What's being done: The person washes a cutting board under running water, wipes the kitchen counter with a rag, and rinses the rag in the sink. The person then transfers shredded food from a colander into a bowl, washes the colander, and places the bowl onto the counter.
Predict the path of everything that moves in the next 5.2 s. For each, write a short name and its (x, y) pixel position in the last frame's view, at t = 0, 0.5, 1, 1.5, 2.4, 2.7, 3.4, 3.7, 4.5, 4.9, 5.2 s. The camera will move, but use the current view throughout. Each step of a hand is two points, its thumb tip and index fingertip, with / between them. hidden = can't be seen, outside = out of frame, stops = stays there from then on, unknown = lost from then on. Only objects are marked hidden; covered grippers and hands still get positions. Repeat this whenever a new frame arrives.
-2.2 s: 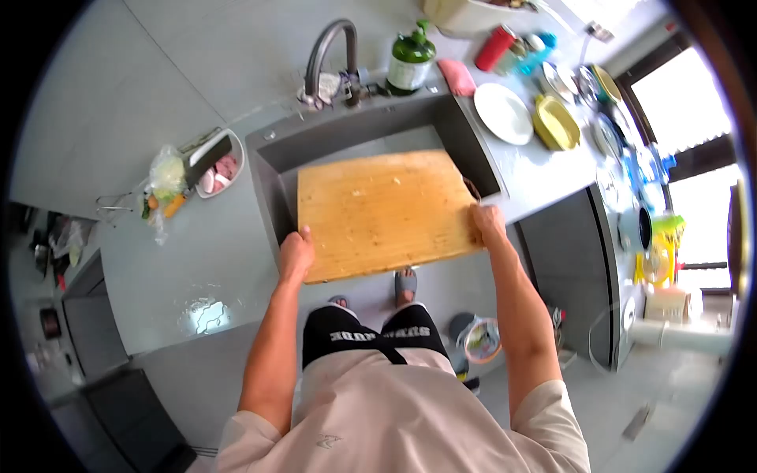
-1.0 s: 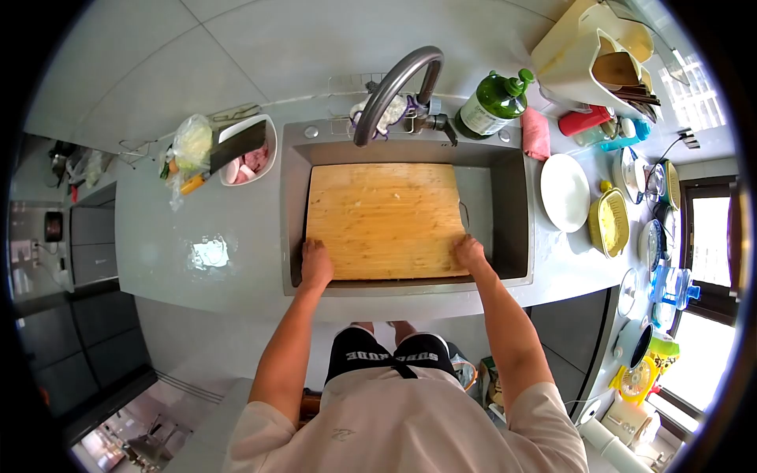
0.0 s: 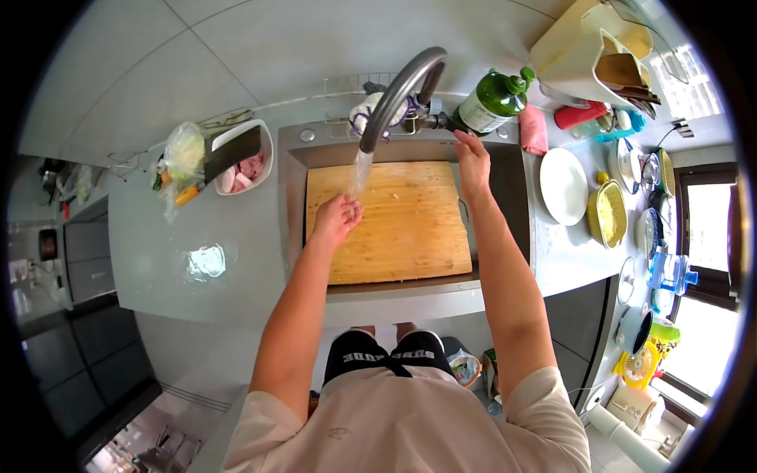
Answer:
left hand: (347, 196)/(356, 199) (355, 218)/(361, 229) (318, 232)/(319, 223) (321, 224)/(322, 216) (317, 229)/(318, 220) (312, 229)/(314, 222) (293, 212)/(307, 211) (301, 215)/(315, 216) (371, 165)/(373, 176) (324, 197)/(328, 200) (324, 210)/(324, 207)
right hand: (457, 144)/(457, 131) (375, 165)/(361, 170) (418, 206)/(433, 190) (368, 212)/(372, 191) (435, 214)/(454, 198) (326, 273)/(316, 255) (325, 255)/(320, 262) (368, 235)/(363, 231) (405, 202)/(400, 201) (362, 209)/(364, 190) (387, 200)/(401, 179)

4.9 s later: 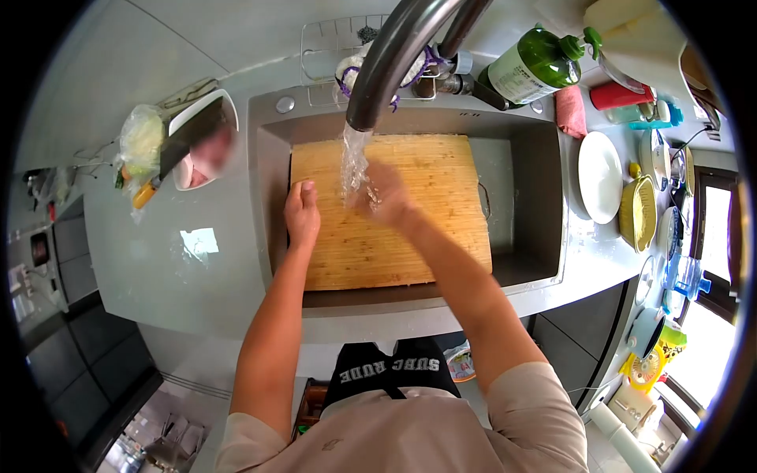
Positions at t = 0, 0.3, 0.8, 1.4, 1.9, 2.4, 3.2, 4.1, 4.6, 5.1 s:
left hand: (308, 182)/(315, 185) (310, 200)/(310, 195) (321, 215)/(323, 204) (338, 160)/(346, 169) (390, 144)/(394, 141) (516, 183)/(512, 185) (317, 329)/(315, 320) (116, 367)/(116, 362) (88, 355)/(88, 352) (61, 309)/(62, 306)
right hand: (357, 196)/(361, 172) (390, 185)/(408, 157) (380, 246)/(386, 212) (376, 121)/(366, 128) (482, 124)/(499, 104) (571, 201)/(571, 191) (410, 280)/(407, 269) (111, 329)/(111, 327) (81, 331)/(81, 330) (62, 286)/(63, 285)

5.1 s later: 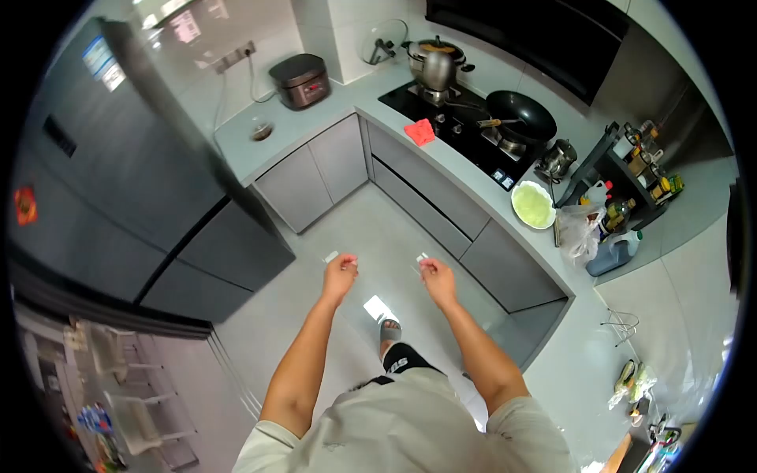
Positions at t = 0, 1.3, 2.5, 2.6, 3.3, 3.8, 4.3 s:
red rag: (419, 132) (477, 201) (524, 392) (524, 393) (565, 433) (582, 452) (543, 407)
left hand: (356, 259)/(357, 257) (484, 171)/(492, 184) (523, 386)/(531, 390) (524, 390)/(534, 395) (567, 434)/(581, 431) (585, 453)/(597, 447) (539, 407)/(558, 395)
right hand: (424, 267)/(422, 264) (493, 190)/(502, 190) (523, 396)/(519, 402) (519, 399)/(516, 411) (564, 445)/(558, 461) (584, 460)/outside (547, 420)/(561, 416)

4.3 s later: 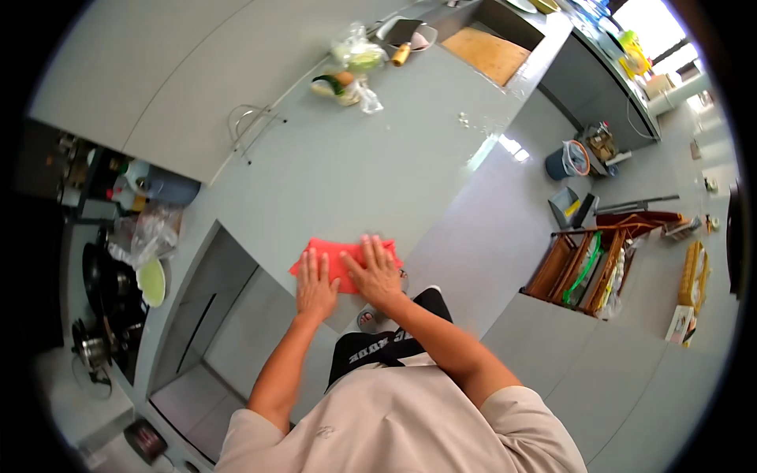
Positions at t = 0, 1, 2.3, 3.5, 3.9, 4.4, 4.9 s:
red rag: (344, 263) (443, 114) (464, 114) (313, 275) (294, 253) (305, 163) (427, 180)
left hand: (338, 280)/(321, 253) (443, 112)/(446, 87) (418, 153)/(410, 141) (337, 350)/(315, 352) (286, 294)/(272, 297) (278, 260)/(263, 263) (372, 195)/(354, 187)
right hand: (352, 274)/(351, 249) (453, 118)/(461, 102) (464, 119)/(459, 115) (307, 301)/(292, 299) (289, 279)/(273, 280) (281, 171)/(274, 151) (419, 188)/(405, 169)

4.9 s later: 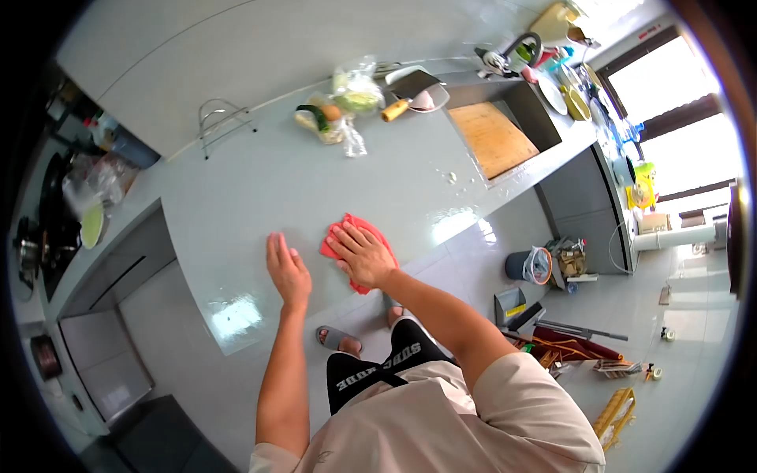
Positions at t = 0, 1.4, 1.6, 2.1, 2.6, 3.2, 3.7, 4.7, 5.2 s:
wooden cutting board: (491, 138) (491, 138) (483, 138) (504, 130) (515, 131) (509, 147) (506, 147) (497, 147) (497, 147)
red rag: (358, 251) (426, 203) stops
left hand: (291, 250)/(278, 234) (509, 142)/(502, 134) (507, 146)/(499, 139) (484, 141)/(474, 147) (530, 139)/(518, 139) (552, 159)/(539, 157) (559, 161)/(557, 169) (505, 140)/(496, 137) (494, 105)/(495, 107)
right hand: (342, 260)/(336, 235) (534, 140)/(532, 138) (520, 139)/(518, 142) (540, 115)/(540, 123) (540, 113)/(538, 121) (522, 128)/(524, 124) (528, 139)/(521, 135) (517, 82)/(511, 75) (508, 74)/(509, 76)

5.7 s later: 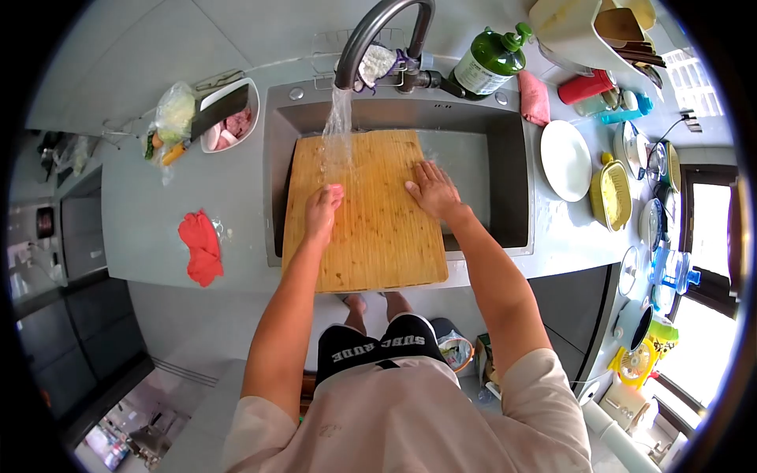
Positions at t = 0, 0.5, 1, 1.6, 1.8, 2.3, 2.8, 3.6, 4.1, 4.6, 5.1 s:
wooden cutting board: (363, 208) (363, 208) (363, 208) (363, 208) (363, 208) (363, 208) (363, 208) (363, 208) (377, 215) (335, 257) (227, 326)
left hand: (328, 184)/(340, 186) (316, 183)/(316, 177) (303, 180)/(311, 179) (311, 197)/(312, 195) (323, 202)/(323, 195) (300, 206)/(299, 193) (345, 144)/(357, 147) (324, 185)/(317, 176) (316, 210)/(310, 214) (246, 288)/(254, 248) (197, 303)/(199, 241)
right hand: (396, 193)/(403, 171) (347, 213)/(348, 188) (345, 129)/(333, 136) (415, 215)/(435, 192) (356, 256)/(362, 224) (376, 155)/(396, 141) (419, 139)/(421, 135) (427, 163)/(441, 150) (439, 177)/(446, 185) (419, 237)/(422, 243) (262, 272)/(213, 227)

